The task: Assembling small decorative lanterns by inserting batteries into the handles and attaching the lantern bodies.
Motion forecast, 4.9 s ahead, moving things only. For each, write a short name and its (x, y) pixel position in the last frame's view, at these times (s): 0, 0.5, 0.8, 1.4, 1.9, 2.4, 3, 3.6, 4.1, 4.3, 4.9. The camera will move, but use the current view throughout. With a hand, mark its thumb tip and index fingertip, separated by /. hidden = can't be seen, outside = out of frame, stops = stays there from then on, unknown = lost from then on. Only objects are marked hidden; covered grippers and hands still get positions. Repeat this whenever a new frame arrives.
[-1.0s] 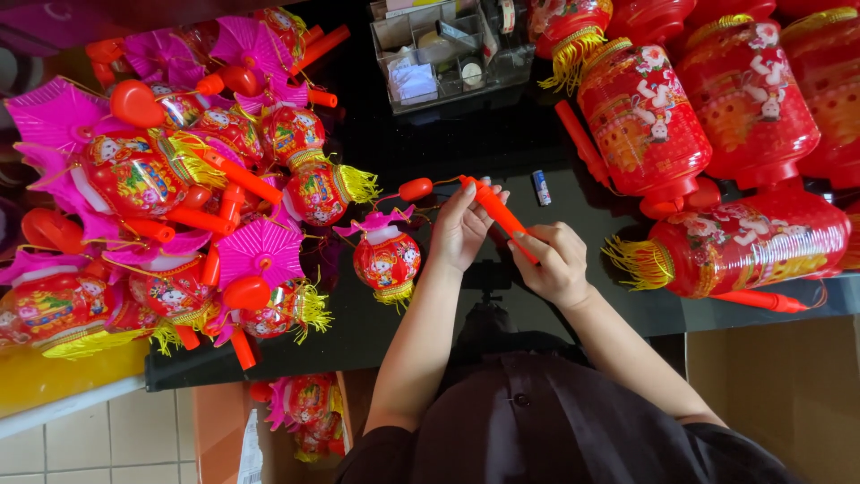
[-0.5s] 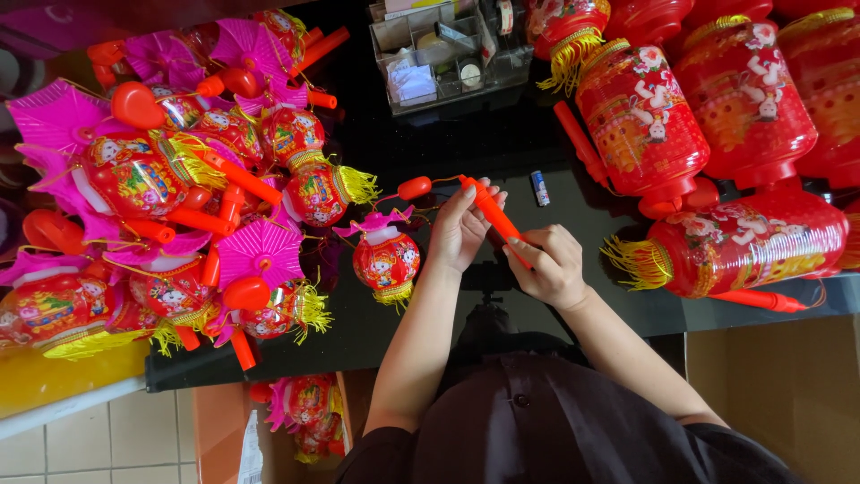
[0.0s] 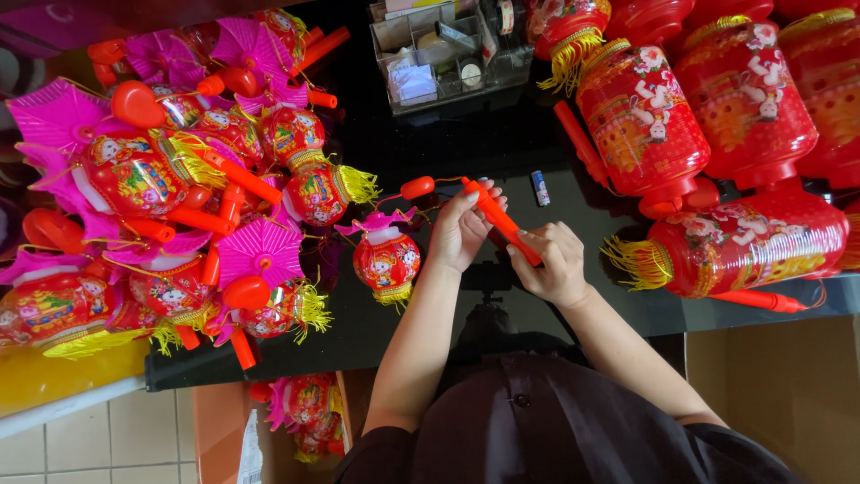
red plastic lantern handle: (503, 222) (499, 215) (504, 220) (504, 220) (506, 221) (506, 219) (507, 220) (507, 219) (508, 221) (509, 215) (513, 253)
small round red lantern with pink canopy: (386, 257) (386, 257) (386, 257) (386, 257) (386, 257) (386, 257) (386, 257) (386, 257) (386, 257) (386, 257) (406, 270)
left hand: (475, 192)/(488, 182) (473, 190)/(485, 182) (474, 191)/(485, 180) (478, 193)/(487, 179) (477, 193)/(485, 179) (477, 194)/(485, 179) (477, 195)/(486, 180) (479, 194)/(487, 179) (480, 196)/(487, 180) (483, 195)/(491, 182) (405, 352)/(378, 298)
right hand: (510, 244)/(518, 234) (520, 241)/(520, 229) (510, 238)/(523, 227) (508, 238)/(525, 229) (508, 236)/(526, 227) (507, 235)/(526, 224) (507, 231)/(521, 222) (508, 232)/(528, 223) (502, 233)/(520, 218) (511, 228)/(527, 216) (531, 273)/(537, 237)

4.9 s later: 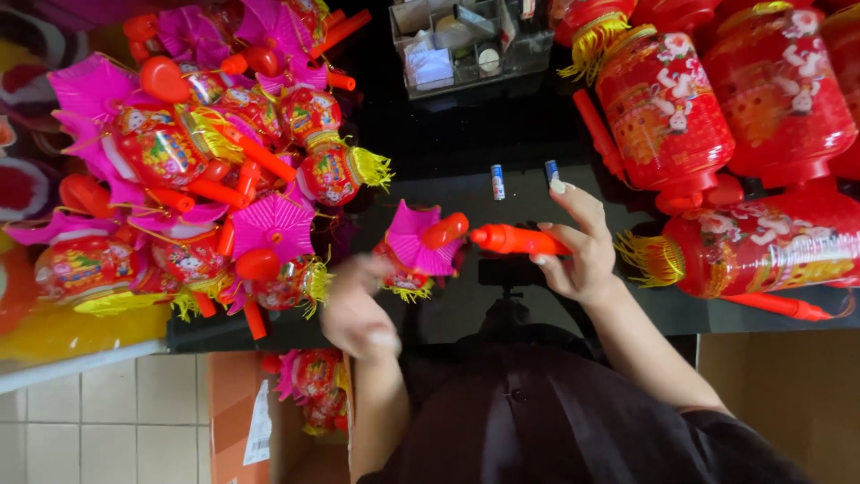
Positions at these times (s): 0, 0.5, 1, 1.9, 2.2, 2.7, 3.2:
red plastic lantern handle: (519, 241) (581, 199) (566, 168) (543, 189) (528, 226) (521, 240) (569, 253)
small round red lantern with pink canopy: (411, 253) (503, 276) (455, 224) (457, 219) (455, 207) (448, 209) (484, 260)
left hand: (404, 331)/(381, 277) (466, 343)/(468, 225) (462, 241)/(436, 197) (423, 210)/(451, 198) (412, 203)/(448, 193) (407, 213)/(443, 201) (485, 281)/(466, 262)
right hand: (535, 262)/(544, 226) (586, 236)/(579, 210) (580, 188)/(549, 193) (542, 206)/(532, 207) (534, 240)/(512, 236) (527, 260)/(510, 253) (545, 236)/(556, 227)

